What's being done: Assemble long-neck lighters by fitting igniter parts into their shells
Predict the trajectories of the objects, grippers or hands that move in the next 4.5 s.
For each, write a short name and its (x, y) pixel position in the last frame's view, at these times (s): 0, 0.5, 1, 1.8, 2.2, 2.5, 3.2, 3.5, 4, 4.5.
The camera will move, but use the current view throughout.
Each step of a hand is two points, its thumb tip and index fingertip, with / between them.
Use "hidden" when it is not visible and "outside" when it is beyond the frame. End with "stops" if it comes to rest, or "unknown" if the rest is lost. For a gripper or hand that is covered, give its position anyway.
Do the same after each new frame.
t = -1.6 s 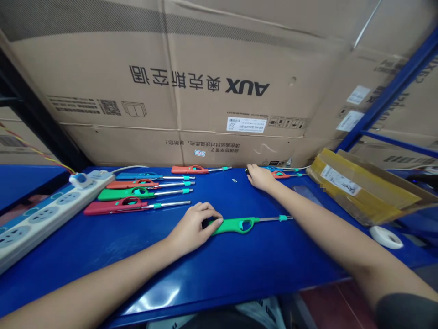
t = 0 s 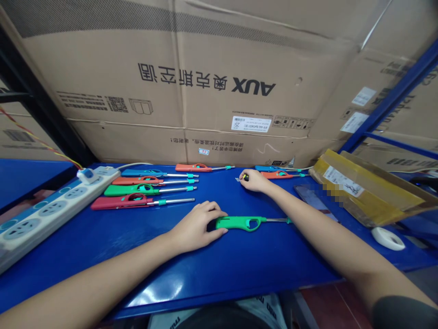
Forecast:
black and yellow screwdriver: hidden hidden (248, 174) (250, 175) (239, 208) (238, 209) (252, 188) stops
tiny silver screw: hidden hidden (237, 178) (238, 179) (225, 206) (224, 212) stops
left hand: (227, 230)/(232, 218) (227, 230)/(231, 218) (227, 231)/(231, 219) (231, 237)/(233, 219) (225, 215)/(227, 207) (224, 216)/(225, 216) stops

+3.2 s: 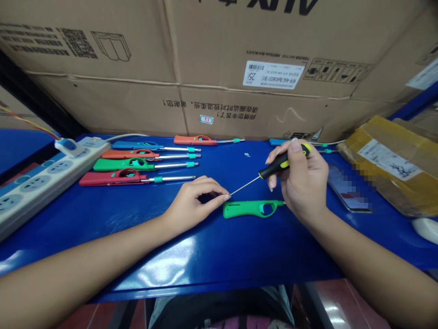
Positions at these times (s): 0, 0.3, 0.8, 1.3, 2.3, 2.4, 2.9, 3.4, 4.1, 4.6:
green long-neck lighter: (257, 208) (257, 208) (257, 208) (257, 208) (257, 209) (257, 210) (257, 210) (255, 210) (249, 213) (255, 213)
black and yellow screwdriver: (274, 168) (273, 168) (273, 168) (271, 169) (269, 176) (265, 180) (262, 183) (259, 184) (239, 185) (250, 180)
tiny silver screw: (230, 196) (229, 195) (229, 195) (229, 195) (235, 205) (232, 209) (231, 211) (232, 211) hidden hidden
left hand: (229, 197)/(230, 198) (230, 198)/(230, 198) (230, 198)/(231, 198) (230, 199)/(230, 199) (233, 220)/(236, 206) (235, 222)/(237, 207) stops
right hand: (292, 140)/(279, 156) (292, 140)/(281, 156) (292, 142)/(279, 156) (289, 145)/(278, 157) (273, 159)/(270, 164) (264, 170)/(263, 169) (258, 178)/(259, 176) (252, 183)/(255, 179) (239, 198)/(220, 162) (245, 187)/(248, 158)

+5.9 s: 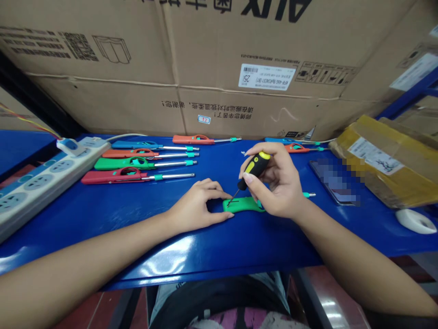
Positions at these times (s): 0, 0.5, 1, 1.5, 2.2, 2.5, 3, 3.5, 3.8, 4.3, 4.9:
black and yellow screwdriver: (249, 175) (247, 177) (243, 175) (249, 176) (251, 176) (249, 176) (243, 174) (243, 176) (245, 176) (249, 178) (239, 180)
right hand: (244, 179)/(249, 156) (240, 184)/(246, 158) (242, 182)/(236, 150) (246, 178)/(239, 145) (241, 185)/(240, 151) (240, 184)/(241, 153) (249, 176)/(235, 146) (246, 179)/(237, 152) (250, 177)/(237, 150) (244, 186)/(239, 154) (243, 184)/(228, 157)

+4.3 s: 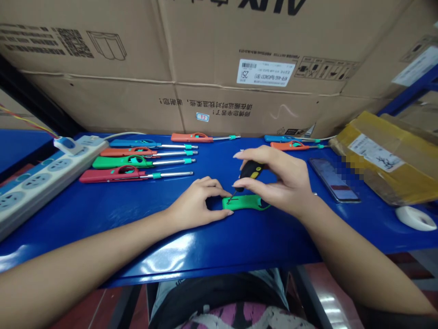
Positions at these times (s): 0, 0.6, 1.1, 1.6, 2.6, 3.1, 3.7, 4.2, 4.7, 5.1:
black and yellow screwdriver: (246, 175) (236, 177) (238, 176) (237, 176) (238, 175) (237, 175) (237, 175) (240, 173) (244, 174) (241, 176)
right hand: (241, 184)/(235, 151) (240, 181)/(225, 154) (239, 182)/(232, 161) (243, 182)/(234, 161) (239, 181)/(233, 159) (244, 177)/(231, 155) (239, 182)/(229, 159) (242, 180)/(235, 155) (241, 176)/(235, 157) (240, 183)/(232, 162)

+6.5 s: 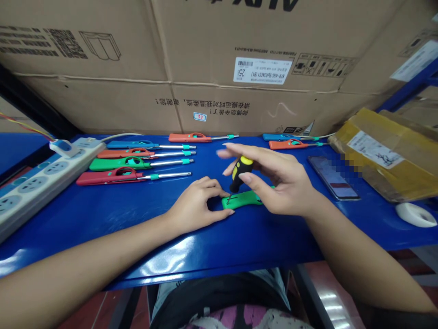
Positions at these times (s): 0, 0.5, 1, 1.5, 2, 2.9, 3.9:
green long-neck lighter: (250, 197) (250, 199) (249, 199) (250, 199) (247, 199) (237, 205) (223, 173)
black and yellow screwdriver: (239, 175) (238, 175) (235, 178) (232, 177) (228, 181) (241, 159) (237, 162)
left hand: (233, 211)/(231, 199) (233, 211)/(231, 199) (233, 211)/(231, 199) (232, 210)/(228, 201) (232, 210)/(227, 201) (216, 216)/(217, 200) (213, 181)/(212, 179)
right hand: (243, 177)/(224, 149) (237, 180)/(227, 156) (236, 181)/(222, 159) (239, 175)/(221, 159) (239, 182)/(215, 166) (249, 156)/(249, 149) (270, 175)/(272, 183)

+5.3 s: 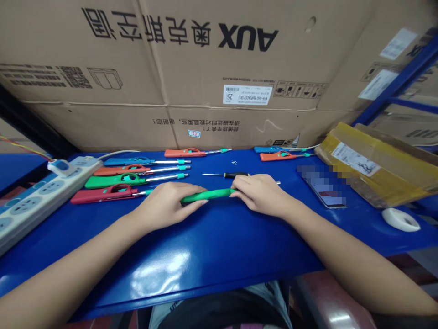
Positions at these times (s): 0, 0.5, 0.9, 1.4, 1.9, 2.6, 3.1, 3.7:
green long-neck lighter: (219, 194) (213, 203) (206, 200) (212, 213) (210, 216) (219, 202) (225, 186) (281, 158)
left hand: (205, 204)/(210, 195) (210, 208)/(210, 204) (208, 206)/(204, 201) (216, 218)/(211, 219) (218, 221)/(215, 225) (211, 209)/(208, 209) (226, 191)/(226, 190) (269, 162)/(268, 154)
right hand: (231, 194)/(237, 193) (224, 207)/(224, 197) (240, 194)/(239, 193) (221, 217)/(222, 210) (224, 215)/(225, 216) (226, 207)/(227, 204) (234, 186)/(230, 182) (296, 155)/(288, 153)

